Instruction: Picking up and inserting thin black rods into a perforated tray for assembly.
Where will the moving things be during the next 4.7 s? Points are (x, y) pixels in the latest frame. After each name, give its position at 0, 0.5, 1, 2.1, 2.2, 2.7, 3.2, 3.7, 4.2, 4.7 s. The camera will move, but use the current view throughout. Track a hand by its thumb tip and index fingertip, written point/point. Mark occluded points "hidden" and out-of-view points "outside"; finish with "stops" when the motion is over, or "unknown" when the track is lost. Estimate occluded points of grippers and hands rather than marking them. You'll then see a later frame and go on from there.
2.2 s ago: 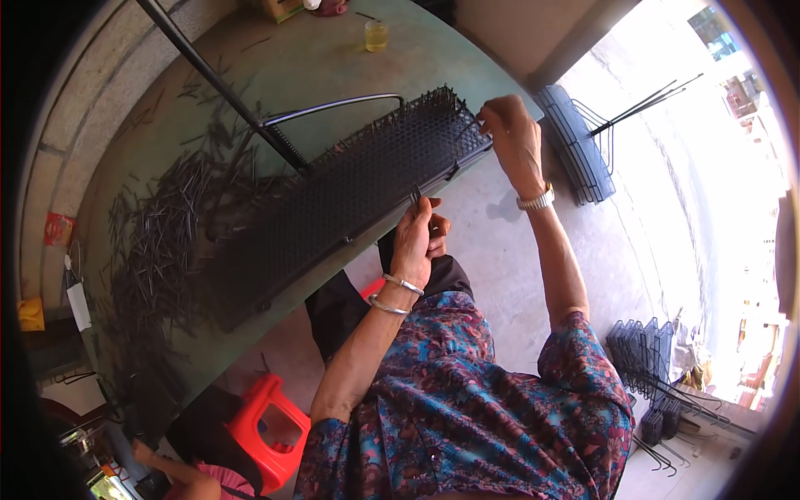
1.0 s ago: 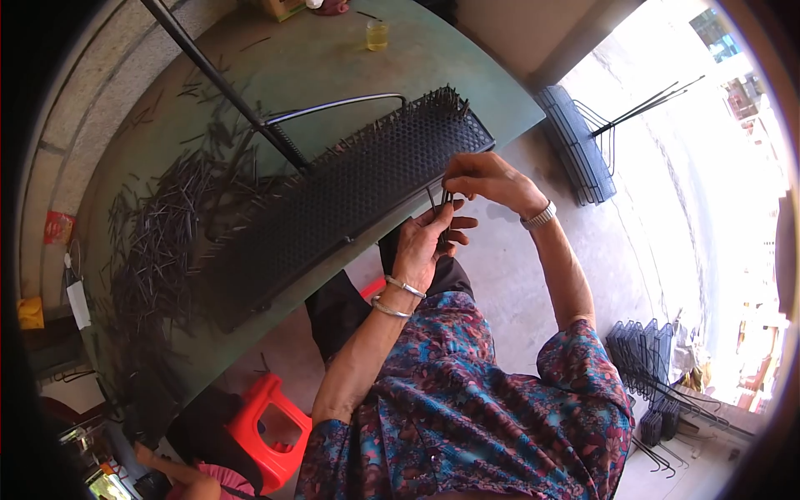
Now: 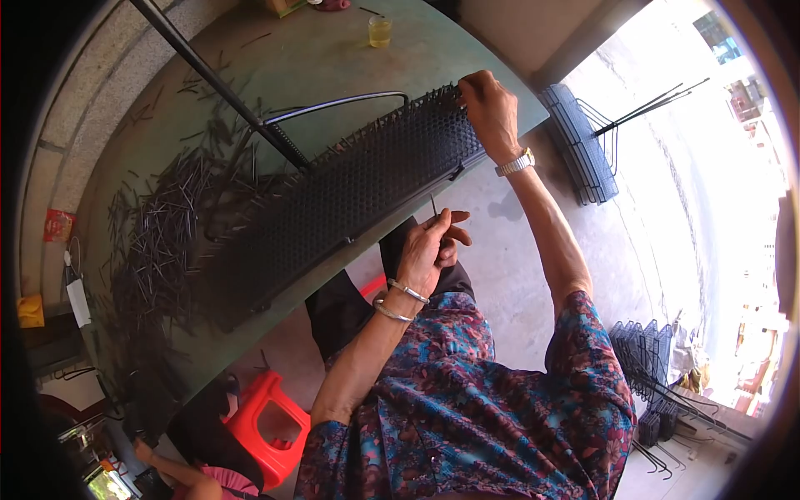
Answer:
thin black rod: (434, 206) (432, 207) (433, 207) (458, 171) (487, 119) (478, 113) hidden hidden hidden hidden
left hand: (445, 208)/(466, 218) (445, 210)/(465, 220) (445, 209)/(465, 219) (451, 209)/(461, 211) (455, 217)/(461, 212) (444, 225)/(450, 203) (418, 212)/(419, 182) (393, 223)/(379, 167) (396, 248)/(366, 183) (385, 249)/(351, 181)
right hand: (466, 82)/(469, 82) (458, 76)/(462, 73) (446, 92)/(444, 87) (480, 143)/(480, 141) (504, 113)/(505, 112) (490, 106)/(494, 107) (483, 105)/(484, 103) (482, 107)/(485, 107) stops

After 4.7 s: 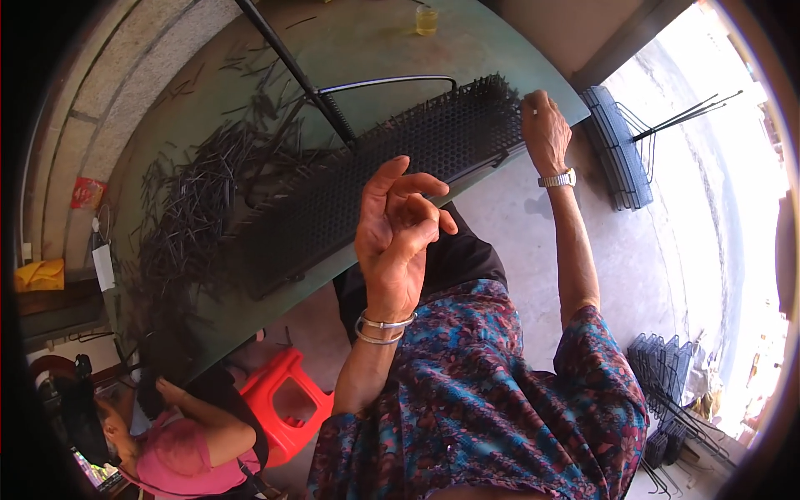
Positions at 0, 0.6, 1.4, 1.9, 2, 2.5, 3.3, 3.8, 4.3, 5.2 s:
left hand: (430, 221)/(401, 152) (405, 221)/(375, 164) (414, 230)/(414, 189) (404, 245)/(409, 206) (380, 250)/(356, 208) (317, 246)/(254, 205) (217, 253)/(226, 243) (232, 211)/(247, 211) (231, 192)/(247, 195) (222, 172)/(236, 163)
right hand: (526, 102)/(532, 99) (459, 208)/(456, 198) (438, 243)/(435, 224) (409, 240)/(408, 231) (404, 256)/(403, 253) (390, 243)/(402, 238) (214, 164)/(217, 157) (234, 140)/(233, 133) (227, 151)/(233, 140) (220, 159)/(233, 145)

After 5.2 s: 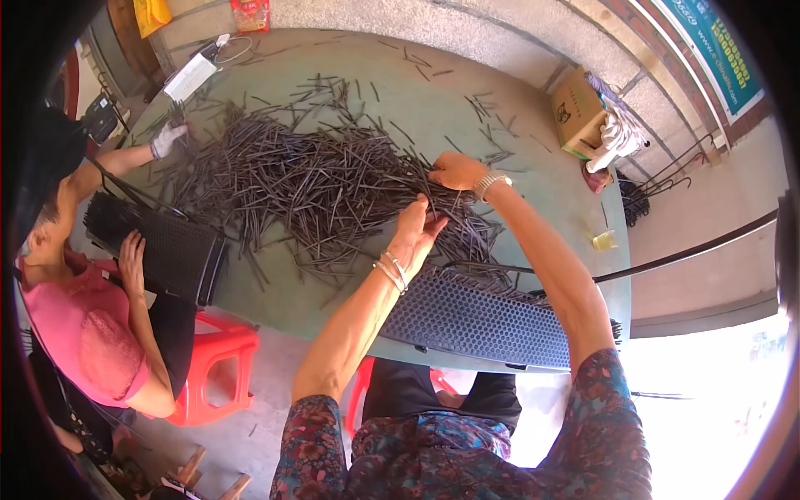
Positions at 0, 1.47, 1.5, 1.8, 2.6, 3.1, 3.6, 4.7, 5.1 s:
bundle of thin black rods: (435, 200) (436, 183) (437, 186) (434, 182) (418, 188) (405, 185) (403, 182) (383, 213) (361, 188)
left hand: (424, 187)/(434, 192) (429, 152)/(434, 158) (428, 150)/(431, 157) (416, 145)/(416, 154) (407, 146)/(408, 157) (388, 142)/(391, 152) (382, 139)/(384, 152) (379, 178)/(387, 179) (382, 193)/(383, 193)
right hand: (430, 175)/(443, 176) (450, 175)/(456, 154) (457, 168)/(463, 149) (439, 196)/(451, 178) (432, 182)/(428, 206) (432, 182)/(421, 199) (428, 183)/(407, 194) (398, 185)/(393, 196) (378, 167)/(381, 189)

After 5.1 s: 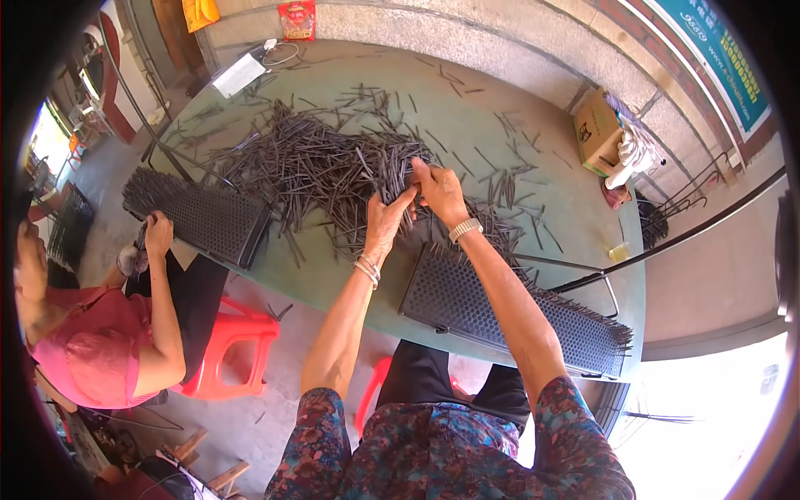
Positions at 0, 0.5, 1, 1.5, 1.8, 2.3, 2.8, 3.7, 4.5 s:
bundle of thin black rods: (395, 182) (390, 218) (385, 231) (381, 223) (382, 233) (383, 235) (389, 246) (379, 229) (529, 351)
left hand: (414, 188)/(415, 188) (414, 221)/(394, 205) (408, 231)/(392, 219) (403, 228)/(400, 225) (401, 239)/(395, 229) (406, 239)/(394, 225) (406, 247)/(395, 238) (375, 201)/(376, 205) (544, 360)/(541, 358)
right hand: (411, 165)/(412, 186) (383, 194)/(391, 194) (389, 199)/(384, 208) (406, 185)/(405, 187) (382, 197)/(383, 197) (387, 198)/(379, 212) (389, 211)/(386, 222) (439, 220)/(426, 217) (560, 306)/(551, 305)

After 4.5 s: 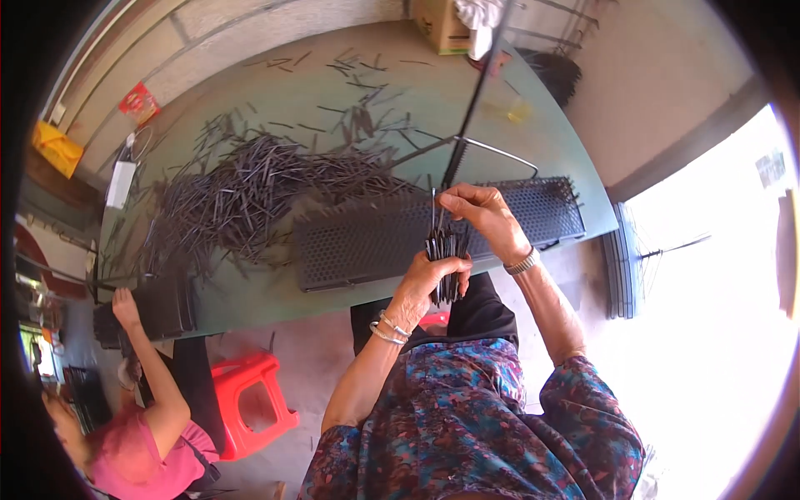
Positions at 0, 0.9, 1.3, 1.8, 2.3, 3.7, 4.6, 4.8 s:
bundle of thin black rods: (445, 260) (513, 284) (512, 276) (511, 271) (509, 270) (511, 265) stops
few thin black rods: hidden (529, 248) (572, 228) (562, 195) (556, 192) hidden hidden hidden
left hand: (466, 261)/(465, 261) (528, 292)/(524, 296) (527, 277)/(521, 284) (526, 266)/(526, 261) (527, 267)/(526, 264) (528, 250)/(527, 257) stops
right hand: (445, 200)/(440, 204) (545, 229)/(536, 233) (591, 226)/(582, 225) (578, 189)/(576, 187) (570, 185)/(567, 183) (551, 183)/(554, 180) (554, 188)/(558, 181) (534, 233)/(530, 232)

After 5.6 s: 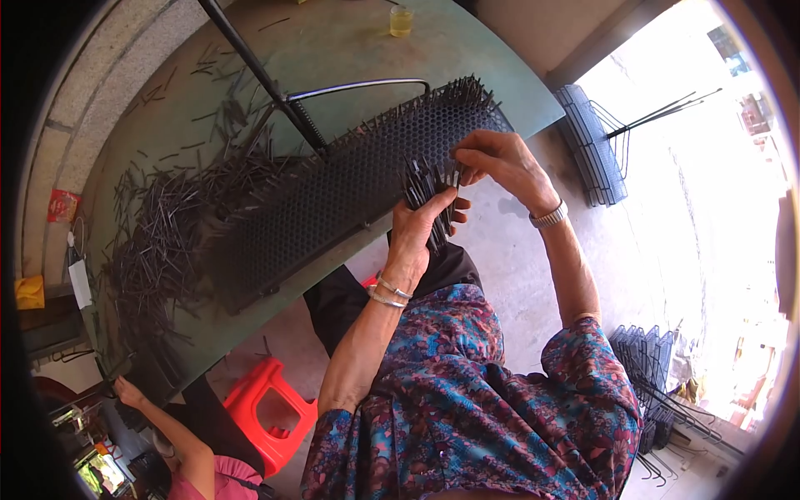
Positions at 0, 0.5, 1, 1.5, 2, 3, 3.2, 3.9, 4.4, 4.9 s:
few thin black rods: (455, 177) (485, 95) (479, 93) hidden hidden hidden hidden hidden hidden hidden
few thin black rods: hidden hidden hidden hidden (452, 180) (471, 163) (498, 103) (490, 91) hidden hidden
right hand: (464, 151)/(459, 154) (502, 84)/(499, 83) (491, 84)/(490, 83) (474, 93)/(473, 85) (462, 170)/(456, 169) (494, 137)/(491, 137) (517, 95)/(517, 95) (502, 83)/(502, 80) (486, 95)/(487, 86) (457, 172)/(453, 172)

